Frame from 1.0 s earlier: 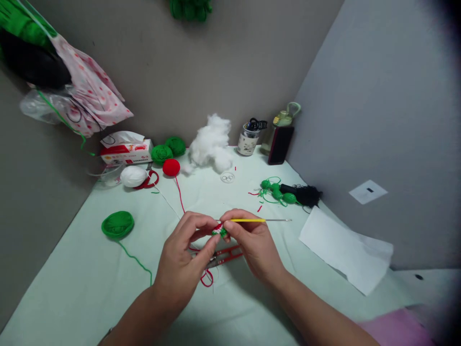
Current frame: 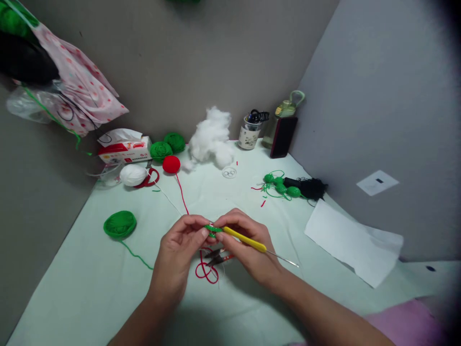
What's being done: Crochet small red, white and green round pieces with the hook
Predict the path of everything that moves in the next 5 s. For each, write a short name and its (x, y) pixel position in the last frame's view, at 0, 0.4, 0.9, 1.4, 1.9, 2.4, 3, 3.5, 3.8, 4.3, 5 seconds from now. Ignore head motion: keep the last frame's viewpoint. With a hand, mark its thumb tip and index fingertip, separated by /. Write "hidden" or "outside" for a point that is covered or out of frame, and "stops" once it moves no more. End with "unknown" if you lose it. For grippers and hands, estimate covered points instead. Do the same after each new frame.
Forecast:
yellow-handled crochet hook: (246, 239) (245, 246) (254, 238) (265, 254) (249, 255) (249, 252) (238, 285) (248, 293) (253, 289) (259, 252) (242, 295)
small red, white and green crochet piece: (213, 231) (215, 233) (217, 241) (221, 246) (210, 234) (211, 238) (204, 238) (204, 233) stops
left hand: (212, 226)/(208, 225) (215, 229)/(205, 231) (187, 213)/(198, 220) (186, 232)/(207, 251) (216, 233)/(219, 216) (219, 239)/(221, 220) (212, 236)/(208, 218) (202, 236)/(201, 221) (200, 236)/(204, 225) (201, 236)/(214, 229) (208, 230)/(202, 224)
right hand: (216, 235)/(213, 229) (218, 237)/(210, 233) (223, 240)/(226, 238) (228, 244)/(228, 247) (224, 243)/(211, 237) (222, 243)/(212, 238) (222, 259)/(205, 252) (229, 267)/(210, 265) (228, 264)/(210, 264) (230, 239)/(220, 245) (218, 261)/(203, 253)

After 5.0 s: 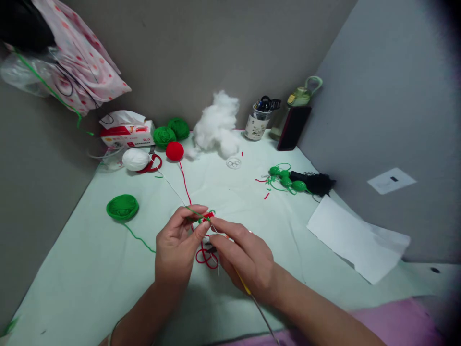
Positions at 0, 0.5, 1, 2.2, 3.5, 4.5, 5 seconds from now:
yellow-handled crochet hook: (243, 283) (239, 282) (249, 272) (252, 241) (258, 255) (249, 278) (262, 239)
small red, white and green crochet piece: (207, 217) (205, 219) (206, 228) (199, 220) (204, 221) (202, 226) (202, 228)
left hand: (210, 218)/(205, 212) (209, 219)/(205, 205) (214, 228)/(219, 207) (197, 218)/(208, 209) (212, 222)/(212, 207) (208, 227)/(212, 214) (206, 230)/(216, 217)
right hand: (220, 248)/(205, 240) (216, 246)/(201, 239) (227, 247)/(208, 240) (225, 234)/(215, 230) (232, 241)/(217, 237) (228, 252)/(212, 245) (231, 234)/(222, 234)

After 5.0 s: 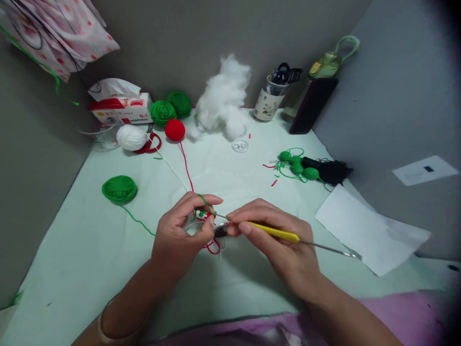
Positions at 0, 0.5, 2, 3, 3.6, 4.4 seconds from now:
yellow-handled crochet hook: (275, 233) (269, 213) (236, 261) (292, 215) (281, 217) (282, 215)
small red, white and green crochet piece: (204, 215) (205, 217) (214, 218) stops
left hand: (209, 217)/(220, 204) (213, 218)/(219, 205) (223, 210)/(221, 192) (222, 211)/(225, 194) (221, 208)/(220, 188) (221, 211)/(217, 188)
right hand: (238, 224)/(228, 224) (243, 208)/(239, 211) (227, 230)/(207, 219) (260, 203)/(245, 200) (250, 212)/(234, 212) (252, 212)/(236, 212)

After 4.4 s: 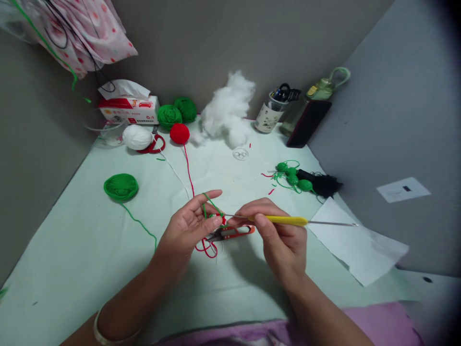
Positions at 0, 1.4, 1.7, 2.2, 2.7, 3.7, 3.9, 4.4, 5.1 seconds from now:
yellow-handled crochet hook: (283, 220) (284, 219) (284, 225) (284, 252) (284, 249) (288, 235) (288, 235) (274, 229) (294, 314)
small red, white and green crochet piece: (220, 221) (221, 222) (223, 222) (223, 221) (223, 221) (222, 220) (222, 220) (227, 223) (241, 258)
left hand: (225, 214)/(221, 192) (227, 217)/(222, 216) (228, 217)/(223, 216) (228, 215)/(222, 212) (229, 215)/(223, 209) (228, 212)/(221, 210) (229, 214)/(221, 211) (228, 219)/(222, 209) (253, 251)/(238, 209)
right hand: (255, 216)/(241, 215) (257, 215)/(242, 217) (252, 221)/(238, 220) (243, 230)/(230, 226) (244, 229)/(230, 223) (251, 223)/(237, 220) (251, 223)/(236, 220) (240, 219)/(228, 218) (248, 260)/(237, 255)

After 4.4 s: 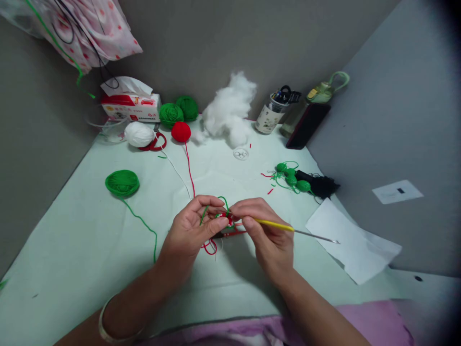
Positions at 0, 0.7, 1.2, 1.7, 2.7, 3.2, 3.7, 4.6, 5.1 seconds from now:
yellow-handled crochet hook: (274, 225) (291, 305) (325, 265) (304, 282) (264, 313) (302, 258) (307, 273) (318, 278) (309, 265)
small red, white and green crochet piece: (228, 219) (241, 252) (241, 264) (250, 260) (251, 244) (253, 246) (254, 251) (232, 258) (238, 265)
left hand: (229, 216)/(222, 206) (254, 246)/(239, 206) (249, 246)/(249, 218) (256, 246)/(249, 216) (224, 220)/(226, 228) (219, 222)/(217, 230) (242, 244)/(232, 219) (243, 249)/(235, 209) (250, 256)/(239, 212)
right hand: (241, 216)/(229, 214) (248, 255)/(238, 249) (293, 251)/(279, 252) (259, 252)/(251, 248) (240, 261)/(235, 257) (275, 243)/(268, 242) (269, 252)/(262, 250) (277, 260)/(263, 257) (280, 256)/(268, 258)

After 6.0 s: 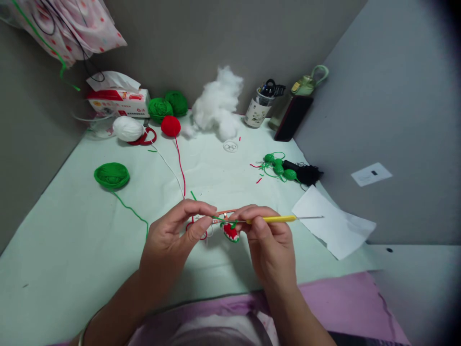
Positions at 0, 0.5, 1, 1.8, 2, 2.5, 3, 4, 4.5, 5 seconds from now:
yellow-handled crochet hook: (272, 219) (267, 216) (273, 223) (278, 222) (277, 219) (269, 212) (269, 212) (273, 216) (285, 236) (274, 267)
small red, white and green crochet piece: (230, 230) (231, 236) (226, 224) (230, 227) (231, 230) (235, 231) (233, 232) (231, 230) (230, 227) (221, 225)
left hand: (212, 212)/(213, 214) (219, 227)/(224, 231) (232, 226)/(229, 206) (232, 235)/(242, 208) (224, 220)/(243, 221) (185, 180)/(178, 207) (226, 232)/(227, 206) (234, 226)/(232, 203) (233, 220)/(232, 199) (212, 204)/(220, 206)
right hand: (255, 216)/(242, 219) (254, 212)/(241, 218) (250, 219)/(239, 220) (257, 218)/(244, 220) (260, 216)/(247, 218) (263, 210)/(252, 216) (261, 207)/(249, 215) (256, 211)/(245, 215) (252, 225)/(241, 223) (232, 237)/(229, 222)

